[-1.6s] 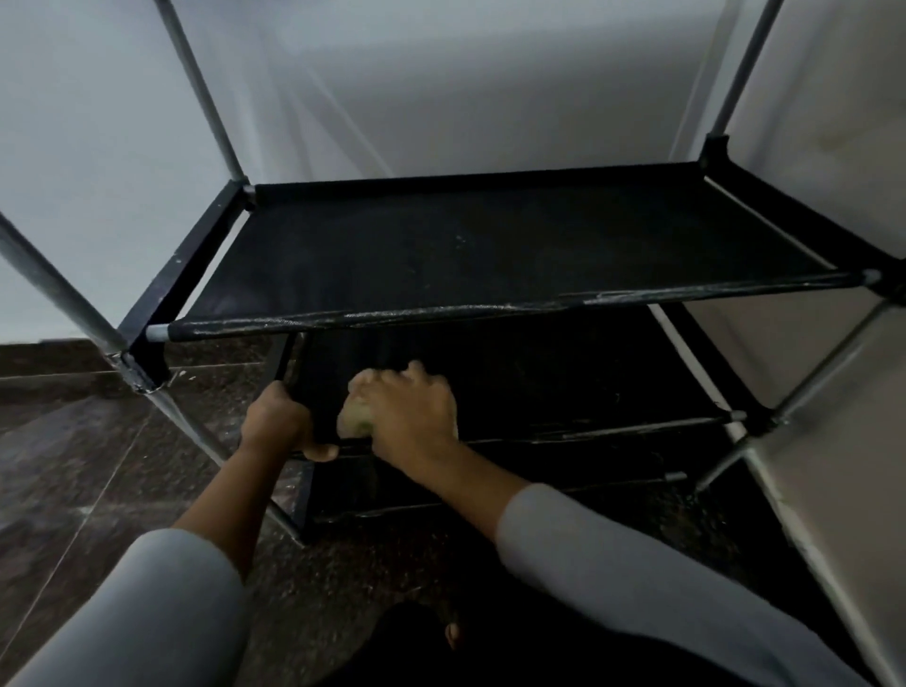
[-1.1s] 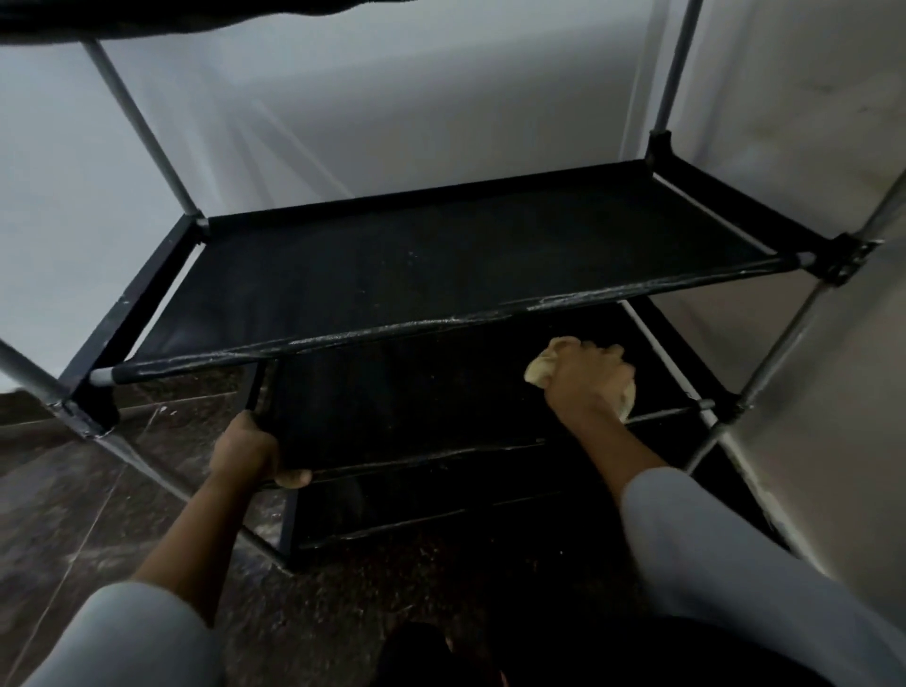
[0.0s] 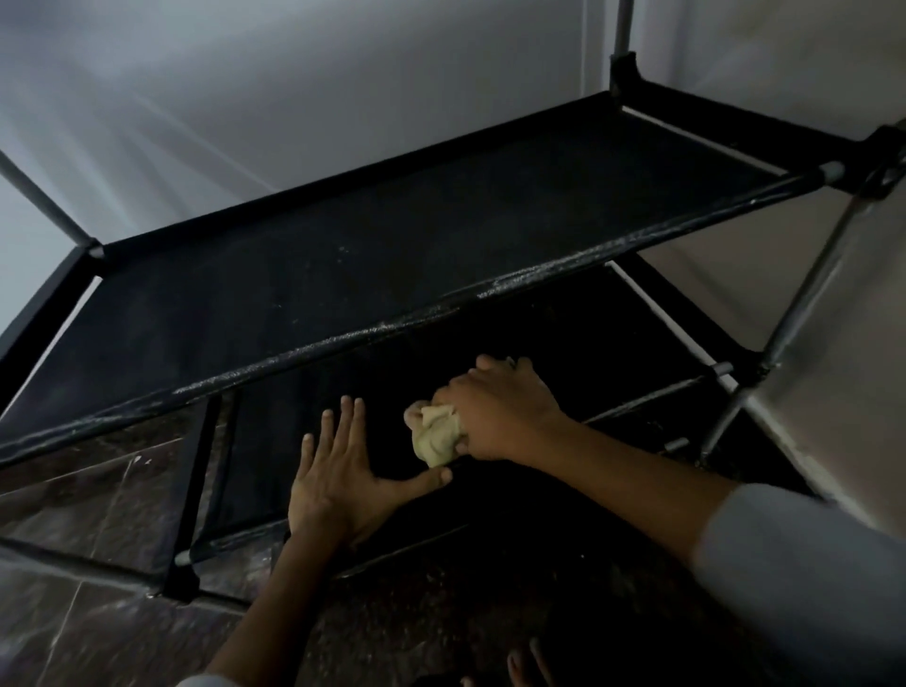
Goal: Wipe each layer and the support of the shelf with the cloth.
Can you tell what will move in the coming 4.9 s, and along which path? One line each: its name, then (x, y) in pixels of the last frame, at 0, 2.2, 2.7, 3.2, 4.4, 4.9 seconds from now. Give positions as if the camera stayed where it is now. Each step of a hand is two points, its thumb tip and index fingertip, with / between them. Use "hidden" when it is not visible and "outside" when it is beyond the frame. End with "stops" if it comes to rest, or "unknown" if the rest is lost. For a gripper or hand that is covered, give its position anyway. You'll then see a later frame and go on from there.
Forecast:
pale yellow cloth: (437, 433) (535, 356) (546, 301) (593, 376) (366, 420) (589, 324)
left hand: (447, 469)/(353, 388) (534, 441)/(438, 360) (529, 441)/(437, 361) (533, 440)/(436, 360) (417, 486)/(305, 396) (417, 482)/(318, 405)
right hand: (452, 439)/(441, 404) (551, 345)/(538, 326) (561, 284)/(555, 269) (611, 391)/(586, 359) (386, 432)/(362, 386) (603, 343)/(621, 322)

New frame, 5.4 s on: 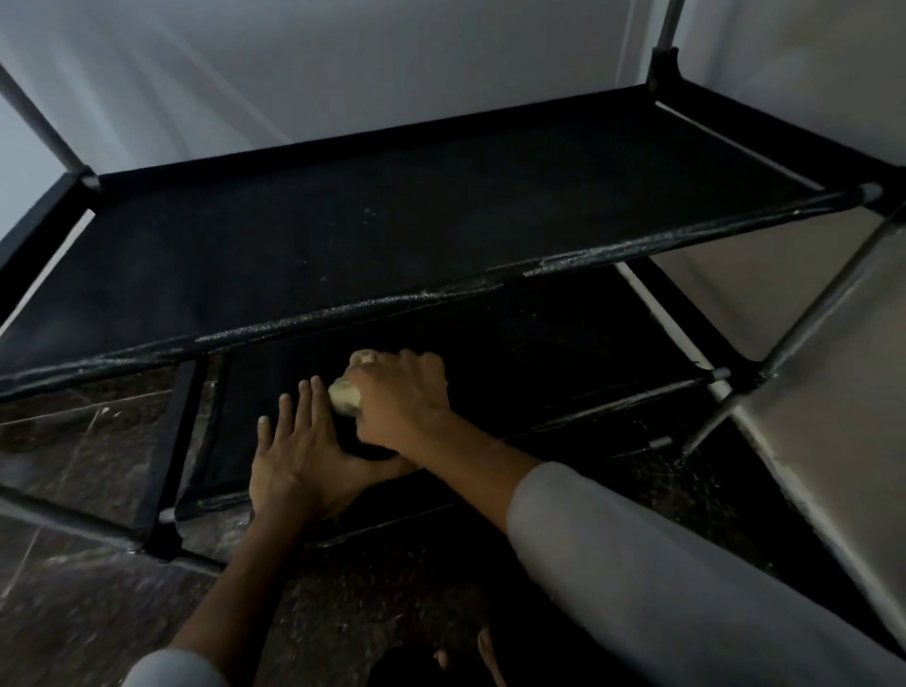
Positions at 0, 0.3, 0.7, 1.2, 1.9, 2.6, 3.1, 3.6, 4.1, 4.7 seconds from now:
pale yellow cloth: (345, 394) (529, 311) (538, 339) (371, 365) (596, 355) (428, 356) (545, 362) (463, 483) (488, 488) (453, 462)
left hand: (420, 461)/(318, 370) (424, 455)/(315, 371) (425, 458)/(307, 367) (427, 457)/(312, 362) (425, 461)/(309, 364) (416, 465)/(294, 361) (420, 466)/(298, 353) (364, 502)/(273, 449) (332, 553)/(270, 513) (310, 547)/(251, 504)
right hand: (352, 416)/(347, 370) (541, 337)/(542, 304) (513, 312)/(534, 314) (387, 384)/(378, 346) (561, 336)/(587, 347) (419, 361)/(431, 349) (494, 348)/(516, 333) (443, 509)/(433, 424) (484, 525)/(464, 455) (456, 482)/(439, 434)

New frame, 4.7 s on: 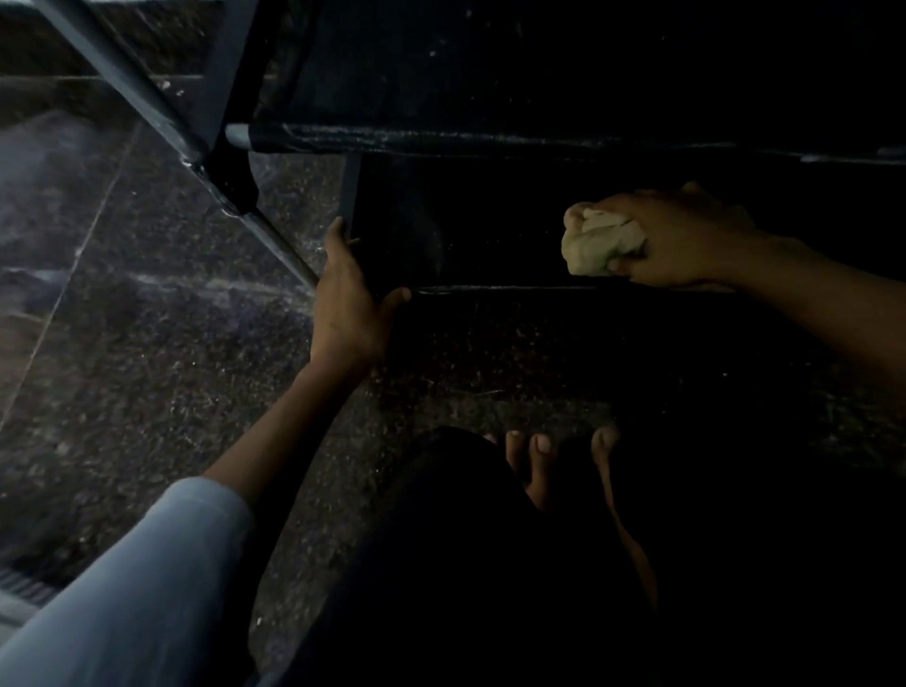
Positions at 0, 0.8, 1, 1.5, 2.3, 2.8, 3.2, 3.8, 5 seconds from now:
pale yellow cloth: (600, 244) (452, 223) (415, 220) (524, 248) (543, 248) (554, 230) (480, 253) (754, 226) (760, 238)
left hand: (404, 290)/(340, 216) (398, 284)/(335, 208) (394, 282)/(329, 207) (394, 282)/(336, 212) (399, 285)/(341, 214) (397, 284)/(341, 214) (398, 286)/(360, 232) (555, 288)/(515, 232) (590, 289)/(553, 235)
right hand: (599, 269)/(589, 204) (470, 233)/(455, 178) (410, 230)/(413, 222) (531, 263)/(507, 212) (549, 266)/(518, 208) (562, 244)/(544, 184) (504, 258)/(464, 213) (755, 250)/(767, 184) (768, 257)/(750, 209)

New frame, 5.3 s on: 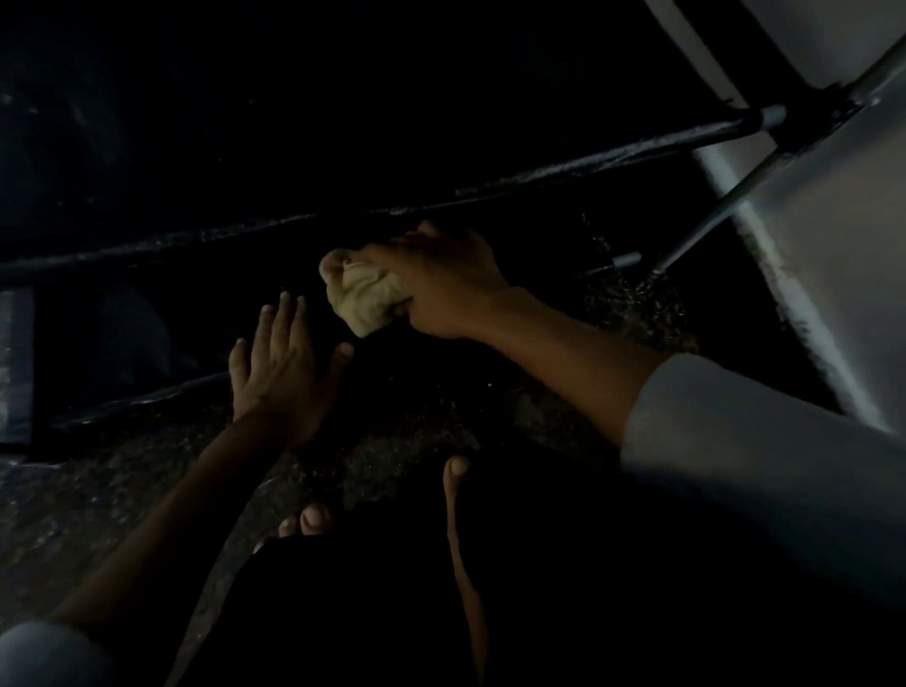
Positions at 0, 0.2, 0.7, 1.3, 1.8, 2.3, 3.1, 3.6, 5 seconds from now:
pale yellow cloth: (368, 296) (476, 244) (512, 234) (458, 257) (522, 236) (239, 307) (170, 341) (279, 325) hidden
left hand: (344, 338)/(295, 289) (342, 339)/(294, 289) (326, 334)/(291, 289) (324, 339)/(288, 292) (290, 339)/(234, 297) (193, 385)/(45, 353) (137, 394)/(48, 356) (141, 400)/(53, 352) unknown
right hand: (394, 300)/(351, 244) (479, 268)/(464, 208) (500, 257)/(517, 207) (479, 251)/(471, 217) (543, 243)/(550, 204) (246, 314)/(223, 264) (182, 337)/(130, 303) (283, 321)/(249, 284) unknown

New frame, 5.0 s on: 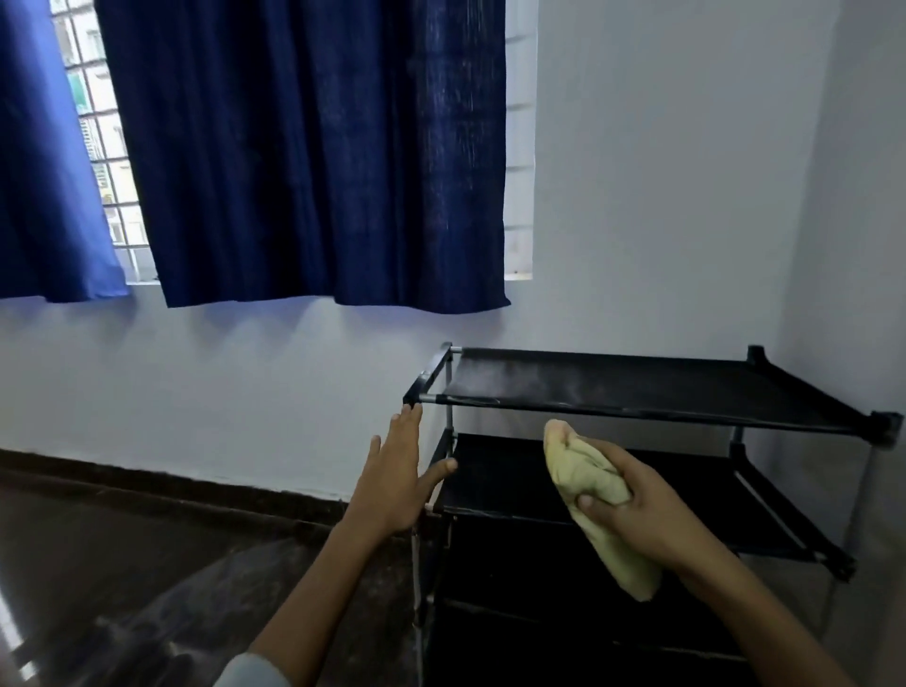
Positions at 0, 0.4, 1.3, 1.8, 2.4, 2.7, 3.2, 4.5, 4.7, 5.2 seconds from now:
pale yellow cloth: (597, 493) (484, 382) (460, 395) (449, 387) (474, 379) (495, 409) (544, 438) (450, 454) (457, 456) (599, 457)
left hand: (457, 452)/(415, 396) (440, 402)/(419, 348) (430, 384)/(438, 381) (413, 413)/(429, 393) (427, 403)/(442, 395) (431, 404)/(437, 396) (434, 406)/(443, 401) (420, 397)/(433, 398) (424, 397)/(436, 400) (432, 408)/(444, 398)
right hand: (566, 501)/(563, 441) (470, 378)/(487, 331) (449, 455)/(460, 416) (452, 435)/(456, 393) (483, 406)/(486, 373) (480, 431)/(481, 401) (494, 421)/(503, 387) (444, 389)/(480, 386) (448, 394)/(477, 387) (583, 388)/(612, 400)

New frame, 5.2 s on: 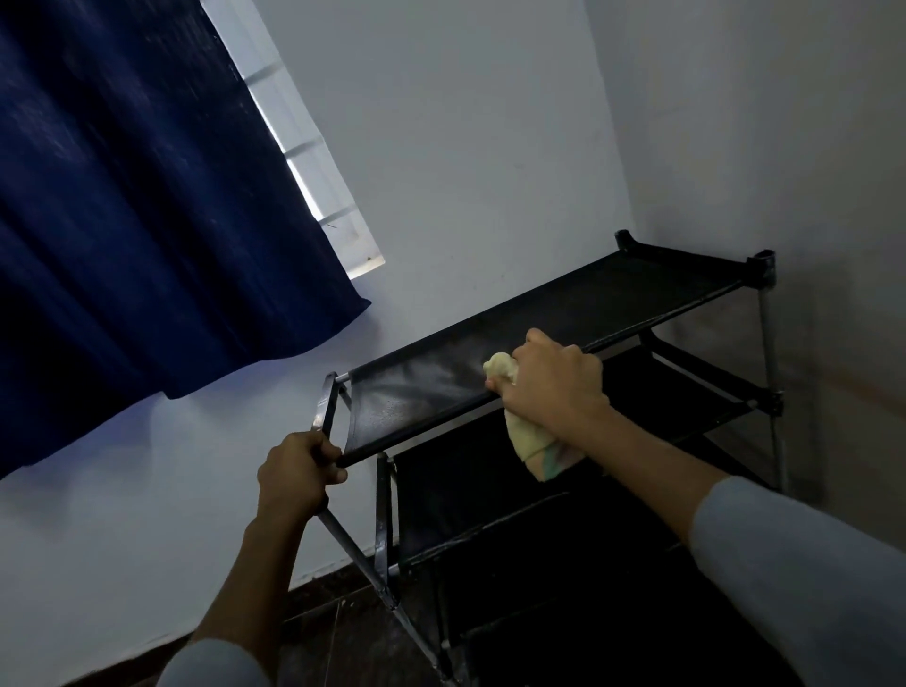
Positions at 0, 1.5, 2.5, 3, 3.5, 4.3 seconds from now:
pale yellow cloth: (535, 436) (489, 476) (510, 467) (638, 391) (486, 433) (492, 449)
left hand: (336, 478)/(343, 460) (418, 428)/(439, 419) (431, 427)/(438, 408) (422, 423)/(431, 400) stops
right hand: (485, 373)/(520, 366) (456, 415)/(469, 388) (468, 424)/(486, 406) (597, 328)/(620, 329) (466, 421)/(484, 399) (458, 407)/(476, 389)

